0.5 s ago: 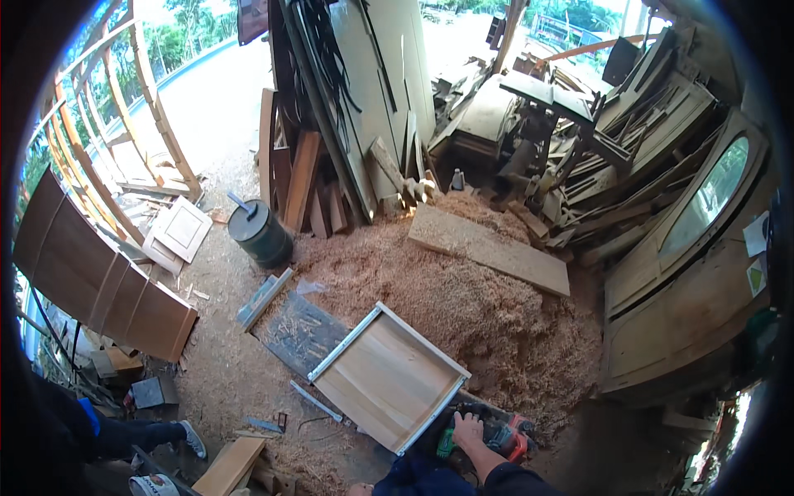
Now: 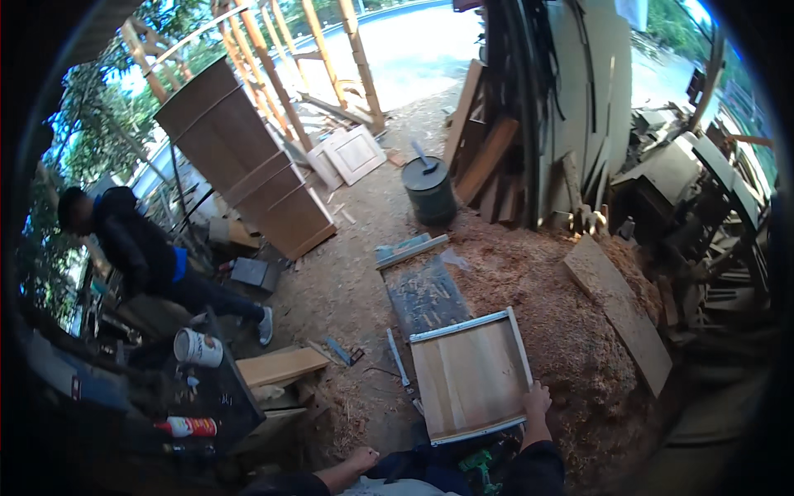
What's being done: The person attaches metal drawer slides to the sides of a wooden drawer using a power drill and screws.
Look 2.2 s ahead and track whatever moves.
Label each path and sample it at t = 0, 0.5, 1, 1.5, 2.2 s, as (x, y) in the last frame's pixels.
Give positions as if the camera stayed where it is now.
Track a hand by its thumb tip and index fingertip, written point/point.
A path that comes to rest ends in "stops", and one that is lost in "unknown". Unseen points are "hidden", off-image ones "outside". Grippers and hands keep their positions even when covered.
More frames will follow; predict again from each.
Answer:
wooden drawer with metal slides: (471, 377) (455, 393) (336, 383) (163, 362) hidden
left hand: (381, 454)/(378, 458) (371, 446)/(370, 450) (133, 431)/(141, 443) (131, 432)/(139, 429) (286, 349)/(286, 348)
right hand: (529, 394)/(537, 386) (487, 432)/(492, 412) (450, 445)/(459, 430) (398, 411)/(399, 398) (376, 300)/(376, 298)

